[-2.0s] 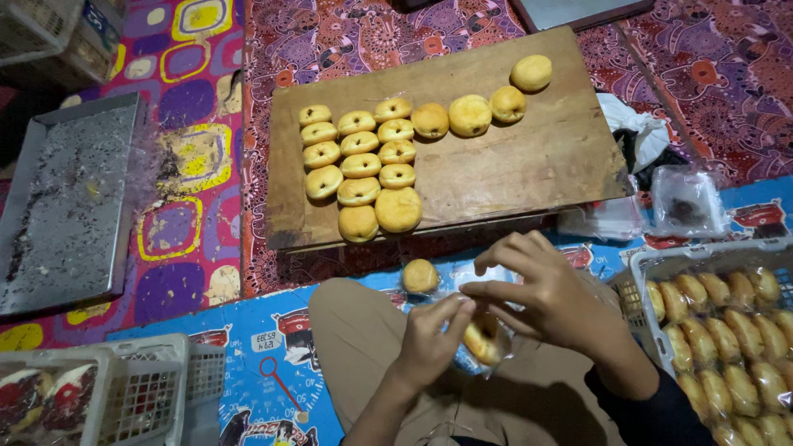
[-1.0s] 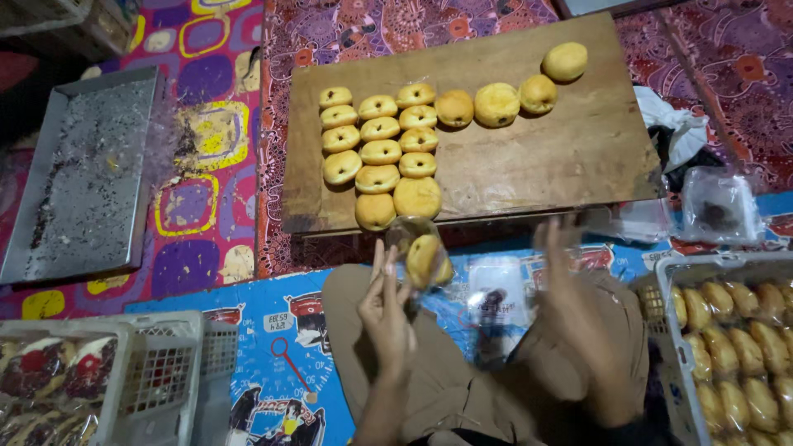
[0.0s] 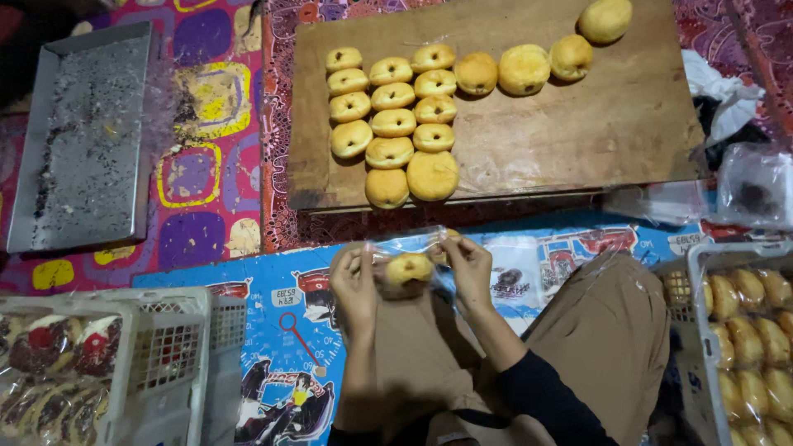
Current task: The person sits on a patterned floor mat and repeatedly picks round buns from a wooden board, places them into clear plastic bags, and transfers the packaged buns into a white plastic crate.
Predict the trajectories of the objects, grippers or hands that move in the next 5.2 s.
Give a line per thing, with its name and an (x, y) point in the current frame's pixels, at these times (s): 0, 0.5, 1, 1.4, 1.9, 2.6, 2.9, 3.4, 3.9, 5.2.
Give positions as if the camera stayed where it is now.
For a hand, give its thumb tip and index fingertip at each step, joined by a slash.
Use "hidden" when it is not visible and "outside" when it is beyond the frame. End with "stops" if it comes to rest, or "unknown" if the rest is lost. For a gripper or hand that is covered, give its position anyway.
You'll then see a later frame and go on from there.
golden bun in clear printed bag: (408, 271) (434, 269) (455, 250) (601, 303) outside outside outside outside outside hidden
golden bun in clear printed bag: (444, 247) (444, 247) (462, 252) (637, 316) outside outside outside outside outside hidden
clear plastic bag with logo: hidden hidden hidden hidden hidden hidden hidden hidden (519, 259) (488, 182)
left hand: (369, 250)/(374, 255) (424, 271)/(412, 271) (463, 235)/(460, 241) (570, 283)/(569, 261) (599, 279)/(608, 287) (511, 259)/(532, 275) (503, 259)/(524, 272) (477, 259)/(499, 268) (438, 266)/(436, 258) (452, 165)/(446, 161)
right hand: (447, 242)/(440, 250) (444, 277)/(459, 271) (459, 255)/(474, 250) (575, 319)/(601, 277) outside outside outside outside (525, 254)/(526, 247) (531, 158)/(533, 151)

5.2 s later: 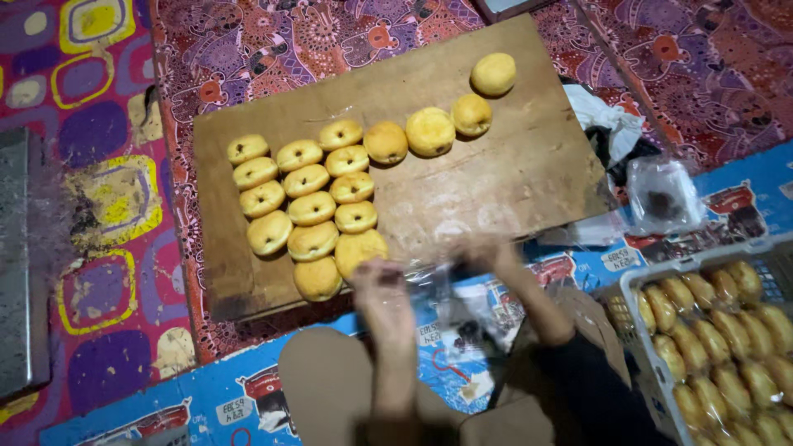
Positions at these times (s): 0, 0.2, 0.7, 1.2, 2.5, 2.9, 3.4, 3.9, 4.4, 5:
round golden bun: (471, 114) (467, 116) (446, 322) (410, 355) (383, 367) (390, 437) (354, 397) (400, 321) (393, 318) (393, 318)
clear plastic bag with logo: (421, 275) (359, 290) (381, 290) (407, 341) (376, 362) (392, 439) (355, 399) (400, 321) (393, 318) (393, 318)
clear plastic bag with logo: hidden hidden hidden hidden hidden hidden hidden (464, 318) (520, 304) (314, 310)
left hand: (381, 265)/(376, 258) (321, 284)/(322, 268) (338, 296)/(356, 267) (380, 335)/(374, 299) (363, 424)/(343, 379) (352, 391)/(367, 383) (330, 406)/(328, 417) (388, 322)/(380, 321) (518, 366)/(520, 334) (281, 312)/(288, 289)
right hand: (456, 246)/(458, 234) (454, 131)/(489, 128) (452, 337)/(474, 295) (436, 403)/(427, 401) (441, 374)/(446, 329) (397, 396)/(376, 369) (396, 387)/(394, 391) (461, 319)/(462, 317) (485, 321)/(503, 294) (411, 151)/(444, 127)

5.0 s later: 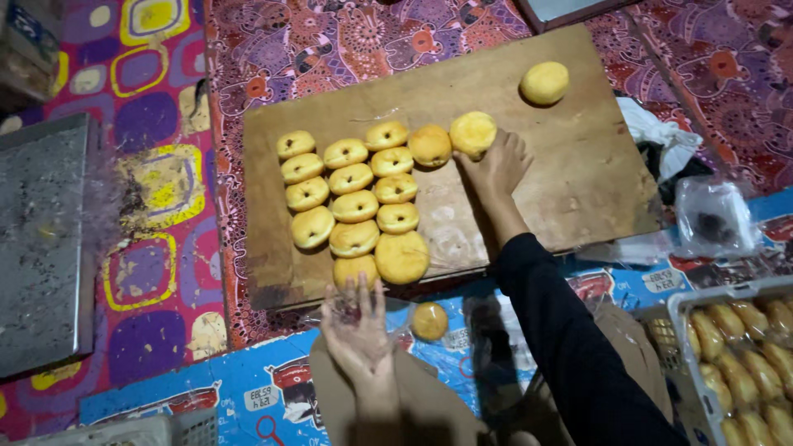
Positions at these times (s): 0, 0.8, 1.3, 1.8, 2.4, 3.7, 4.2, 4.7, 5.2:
round golden bun: (473, 134) (444, 373) (384, 372) outside (460, 442) (387, 353) (408, 358) (424, 333) hidden
clear plastic bag with logo: (356, 310) (413, 332) (372, 343) outside (461, 418) (388, 346) (405, 356) (423, 331) hidden
clear plastic bag with logo: hidden hidden hidden hidden hidden hidden (491, 332) (496, 354) (440, 334)
left hand: (324, 308)/(331, 286) (376, 359)/(384, 293) (354, 391)/(360, 309) (456, 416)/(456, 403) (429, 421)/(432, 392) (354, 367)/(354, 362) (383, 365)/(377, 369) (454, 338)/(436, 321) (402, 337)/(396, 299)
right hand: (460, 156)/(496, 133) (450, 397)/(476, 349) (439, 417)/(455, 388) (456, 435)/(457, 414) (535, 339)/(536, 329) (423, 338)/(417, 340) (476, 339)/(481, 327) (504, 349)/(503, 346) (451, 370)/(438, 329)

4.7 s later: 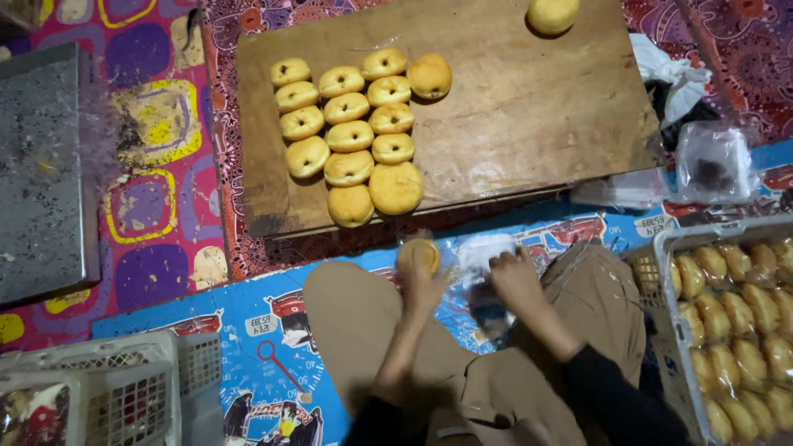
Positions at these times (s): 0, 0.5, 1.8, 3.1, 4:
round orange-brown bun: (429, 76) (429, 76) (497, 172) (498, 172) (500, 167)
clear plastic bag with logo: (487, 279) (433, 242) (384, 253) (465, 289) (386, 239)
left hand: (447, 260)/(431, 245) (396, 242)/(391, 212) (328, 245)/(350, 218) (451, 288)/(443, 261) (346, 233)/(366, 223)
right hand: (495, 274)/(495, 272) (442, 278)/(431, 240) (490, 183)/(521, 171) (472, 298)/(455, 284) (484, 185)/(533, 148)

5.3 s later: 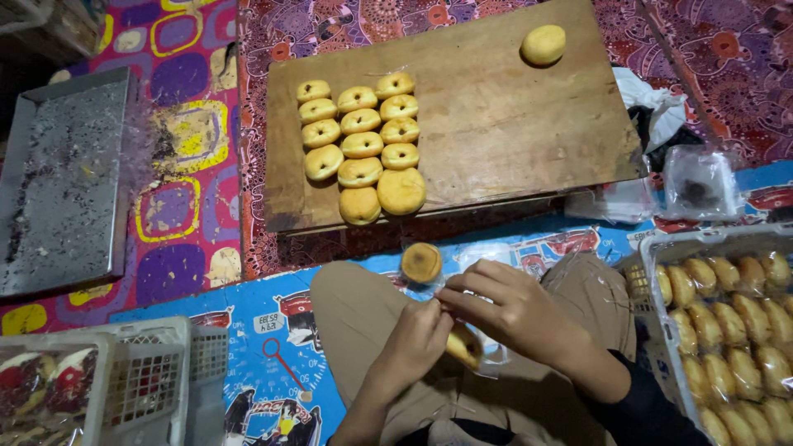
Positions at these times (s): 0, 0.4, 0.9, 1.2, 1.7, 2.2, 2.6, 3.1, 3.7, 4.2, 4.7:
round golden bun: hidden hidden hidden hidden hidden (436, 273) (540, 309) outside outside hidden hidden
round golden bun: (421, 263) (421, 263) (421, 263) (421, 263) (421, 263) (443, 262) (591, 293) outside hidden hidden hidden
round orange-brown bun: (462, 346) (396, 290) (405, 288) (389, 338) (375, 311) (437, 263) (558, 295) outside outside hidden hidden
clear plastic bag with logo: (421, 263) (421, 263) (421, 263) (421, 263) (421, 263) (443, 262) (591, 293) hidden hidden hidden hidden
clear plastic bag with logo: (471, 346) (397, 290) (406, 283) (390, 333) (377, 315) (436, 263) (558, 294) hidden hidden hidden hidden
clear plastic bag with logo: hidden hidden hidden (492, 283) (492, 283) (492, 283) (492, 283) (492, 283) (492, 283) (491, 281) (508, 291)
left hand: (448, 310)/(451, 308) (377, 287)/(385, 272) (373, 295)/(360, 274) (362, 294)/(373, 301) (360, 318)/(357, 328) (431, 242)/(435, 251) (514, 275)/(524, 274) (526, 269)/(539, 281) (418, 271)/(435, 275) (385, 298)/(399, 292) (500, 286)/(505, 284)
right hand: (463, 317)/(446, 291) (539, 241)/(549, 207) (409, 296)/(408, 270) (420, 289)/(414, 294) (408, 316)/(415, 308) (437, 269)/(468, 264) (558, 312)/(561, 278) outside outside (489, 265)/(490, 256) (506, 299)/(499, 284)

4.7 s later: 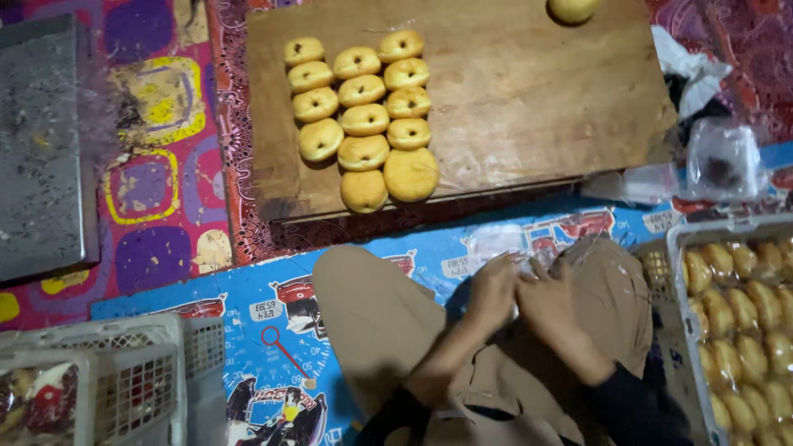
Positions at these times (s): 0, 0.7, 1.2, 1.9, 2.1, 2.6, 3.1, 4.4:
large round golden bun: (411, 173) (411, 173) (413, 176) (424, 278) (417, 276) (449, 295) (435, 311) (490, 349)
clear plastic bag with logo: (518, 275) (323, 271) (342, 274) (382, 256) (382, 250) (387, 267) (396, 323) (491, 354)
left hand: (512, 274)/(516, 270) (307, 262)/(305, 259) (305, 267)/(321, 257) (350, 270)/(354, 228) (355, 281)/(347, 226) (340, 277)/(322, 235) (459, 381)/(447, 267) (469, 322)/(472, 318)
right hand: (516, 285)/(509, 269) (489, 159)/(520, 130) (391, 193)/(446, 154) (417, 312)/(456, 228) (409, 318)/(449, 241) (428, 340)/(450, 300) (429, 351)/(528, 292) (488, 334)/(479, 309)

